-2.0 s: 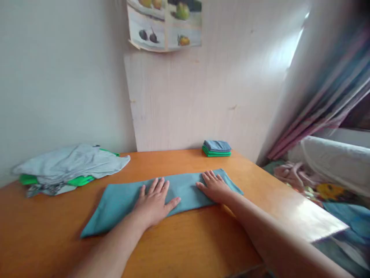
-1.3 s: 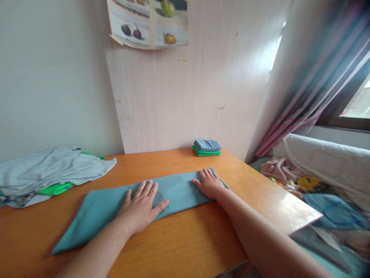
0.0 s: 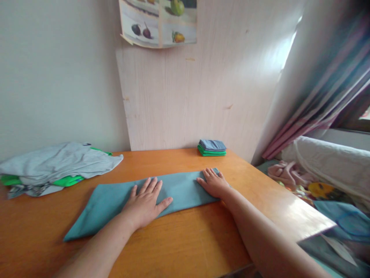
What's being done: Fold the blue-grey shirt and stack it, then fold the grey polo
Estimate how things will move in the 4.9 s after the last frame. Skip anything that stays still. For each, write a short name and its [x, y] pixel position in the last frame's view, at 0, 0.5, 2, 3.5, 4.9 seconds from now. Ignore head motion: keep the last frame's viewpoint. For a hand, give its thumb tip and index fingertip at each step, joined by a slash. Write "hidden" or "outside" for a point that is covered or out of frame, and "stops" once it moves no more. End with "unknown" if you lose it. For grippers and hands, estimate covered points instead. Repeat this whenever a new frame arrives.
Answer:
right hand: [197, 179]/[202, 170] [191, 181]/[196, 171] [167, 192]/[171, 180] [164, 191]/[170, 179] [164, 191]/[169, 179]

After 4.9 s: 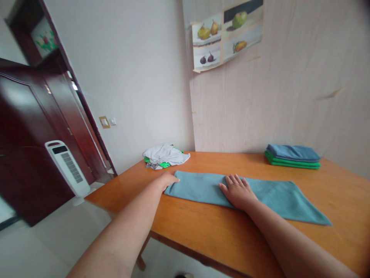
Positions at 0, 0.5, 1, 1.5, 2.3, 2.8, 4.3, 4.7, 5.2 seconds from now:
blue-grey (teal) shirt: hidden [227, 194] [226, 194] [231, 193] [252, 195] [255, 196] stops

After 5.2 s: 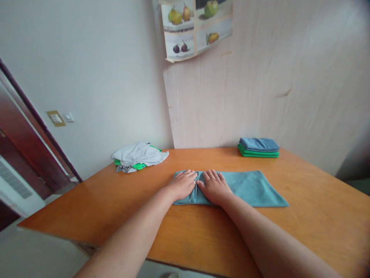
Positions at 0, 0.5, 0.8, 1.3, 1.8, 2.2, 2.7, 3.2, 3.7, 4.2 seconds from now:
blue-grey (teal) shirt: [232, 188] [232, 188] [232, 188] [232, 188] [220, 193] [216, 193] [210, 191] [204, 189] [195, 185] [195, 185]
left hand: [195, 182]/[198, 175] [196, 183]/[198, 174] [186, 172]/[190, 166] [176, 168]/[180, 167] [183, 175]/[187, 172] [183, 174]/[185, 174] [186, 174]/[191, 174] [188, 176]/[191, 175] [196, 181]/[199, 178] [199, 184]/[198, 174]
right hand: [198, 182]/[204, 173] [199, 182]/[203, 174] [200, 181]/[203, 177] [203, 173]/[204, 176] [197, 175]/[199, 178] [195, 172]/[196, 172] [201, 171]/[201, 172] [195, 173]/[197, 176] [205, 166]/[204, 167] [202, 173]/[201, 174]

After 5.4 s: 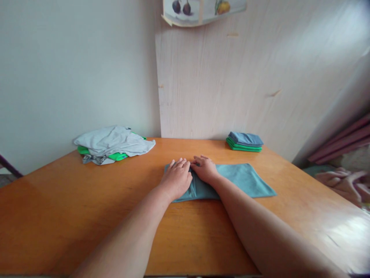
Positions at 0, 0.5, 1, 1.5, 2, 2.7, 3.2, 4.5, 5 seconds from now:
blue-grey (teal) shirt: [221, 181] [221, 181] [221, 181] [221, 181] [221, 181] [221, 181] [221, 181] [210, 182] [200, 181]
left hand: [189, 173]/[190, 163] [195, 179]/[192, 168] [189, 171]/[193, 164] [181, 167]/[185, 166] [190, 172]/[194, 171] [202, 183]/[196, 170] [203, 184]/[195, 170] [207, 186]/[197, 171] [206, 187]/[197, 172]
right hand: [191, 165]/[191, 166] [194, 164]/[194, 165] [200, 165]/[198, 168] [191, 190]/[195, 194] [194, 191]/[196, 193] [220, 172]/[226, 167] [245, 170]/[246, 170] [235, 165]/[235, 166] [217, 173]/[216, 170]

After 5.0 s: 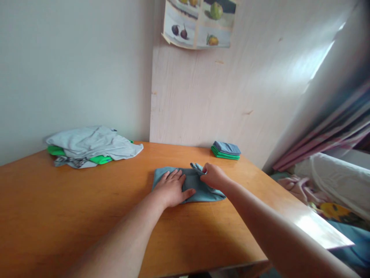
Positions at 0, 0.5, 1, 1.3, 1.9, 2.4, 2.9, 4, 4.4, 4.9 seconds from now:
blue-grey (teal) shirt: [191, 185] [188, 185] [187, 185] [187, 185] [187, 185] [187, 185] [187, 185] [184, 188] [194, 195] [194, 194]
left hand: [195, 191]/[186, 177] [195, 191]/[187, 177] [195, 191]/[186, 177] [195, 192]/[186, 175] [195, 193]/[185, 175] [195, 192]/[186, 174] [193, 186]/[185, 174] [174, 171]/[168, 167] [180, 173]/[170, 184] [179, 171]/[175, 179]
right hand: [204, 178]/[204, 175] [192, 181]/[195, 183] [198, 171]/[193, 170] [190, 180]/[188, 171] [188, 181]/[186, 172] [188, 179]/[187, 172] [196, 174]/[197, 168] [192, 181]/[189, 172] [200, 182]/[192, 174] [189, 181]/[192, 184]

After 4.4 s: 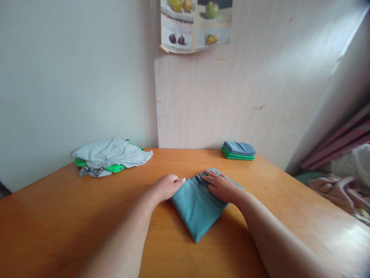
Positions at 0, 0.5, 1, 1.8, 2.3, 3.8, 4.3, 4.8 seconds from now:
left hand: [186, 178]/[178, 189] [185, 176]/[182, 185] [187, 174]/[184, 182] [188, 187]/[183, 188] [185, 181]/[182, 179] [205, 202]/[202, 188] stops
right hand: [210, 186]/[201, 178] [197, 186]/[201, 189] [194, 190]/[199, 192] [196, 186]/[195, 178] [205, 175]/[204, 175] [201, 186]/[197, 178] [226, 174]/[229, 181] [228, 180]/[230, 181]

